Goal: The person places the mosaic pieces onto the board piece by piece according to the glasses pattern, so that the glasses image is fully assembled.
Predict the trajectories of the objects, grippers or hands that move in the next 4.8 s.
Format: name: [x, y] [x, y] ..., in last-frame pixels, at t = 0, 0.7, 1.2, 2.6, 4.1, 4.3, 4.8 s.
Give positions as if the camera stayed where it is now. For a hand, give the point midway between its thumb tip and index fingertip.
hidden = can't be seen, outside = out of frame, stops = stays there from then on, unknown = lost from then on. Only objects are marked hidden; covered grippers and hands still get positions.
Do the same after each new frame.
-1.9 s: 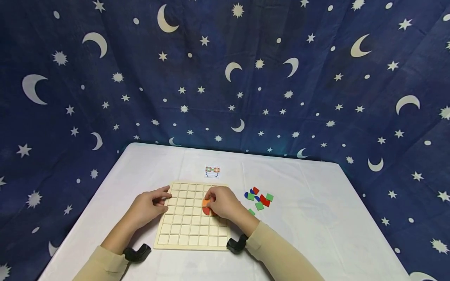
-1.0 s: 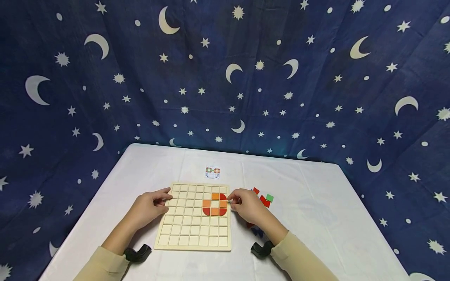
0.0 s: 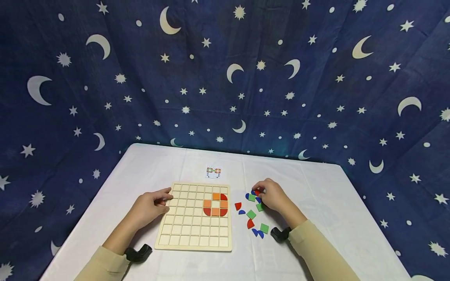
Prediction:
red quarter-circle tile: [257, 193] [257, 191] [236, 194] [207, 196] stops
right hand: [257, 194] [256, 193] [236, 197] [207, 198] [234, 202] [246, 205] [270, 204]

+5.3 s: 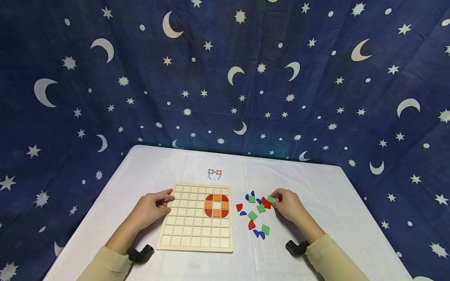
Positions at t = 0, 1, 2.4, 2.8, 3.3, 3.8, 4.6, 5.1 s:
green square tile: [271, 199] [240, 199] [200, 204] stops
right hand: [274, 202] [242, 201] [201, 207] [202, 206] [209, 205] [227, 207] [263, 212] [258, 210]

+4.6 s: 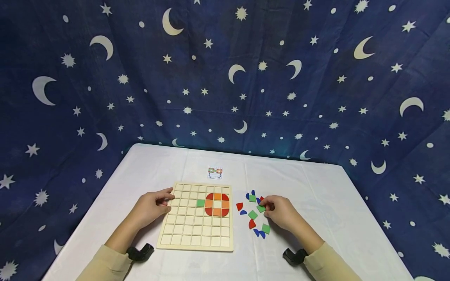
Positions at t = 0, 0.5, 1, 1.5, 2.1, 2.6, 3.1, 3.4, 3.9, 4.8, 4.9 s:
green square tile: [261, 208] [257, 207] [233, 203] [207, 200] [193, 201] stops
right hand: [263, 211] [259, 210] [234, 206] [208, 204] [193, 203] [194, 204] [196, 204] [207, 202] [239, 199] [265, 201] [264, 199]

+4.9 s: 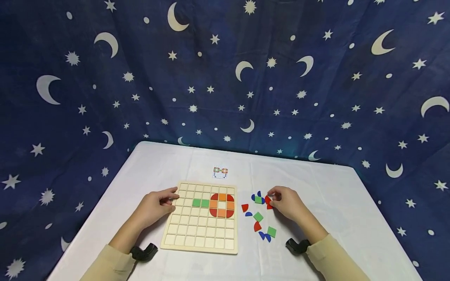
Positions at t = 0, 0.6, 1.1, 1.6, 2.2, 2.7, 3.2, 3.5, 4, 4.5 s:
red quarter-circle tile: [268, 200] [268, 201] [268, 201] [272, 205] [248, 199] [219, 194] [200, 192] [197, 191] [196, 194] [197, 195]
right hand: [270, 200] [272, 202] [270, 202] [273, 205] [248, 202] [222, 194] [202, 192] [198, 192] [198, 194] [200, 197]

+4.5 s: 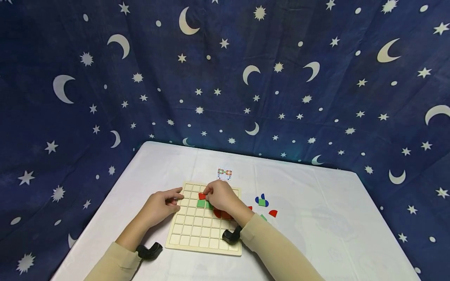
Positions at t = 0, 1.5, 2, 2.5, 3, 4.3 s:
green square tile: [262, 202] [262, 202] [262, 202] hidden hidden [236, 198]
right hand: [205, 197] [205, 195] [206, 194] [233, 195] [259, 199] [235, 200]

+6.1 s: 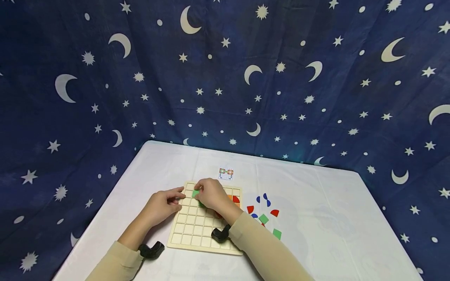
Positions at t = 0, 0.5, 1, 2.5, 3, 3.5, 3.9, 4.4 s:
red quarter-circle tile: [275, 212] [275, 212] [275, 212] [273, 210] [251, 204] [222, 200] [200, 195] [190, 192]
right hand: [195, 195] [197, 194] [217, 199] [275, 214] [252, 207] [224, 202] [201, 197] [191, 195]

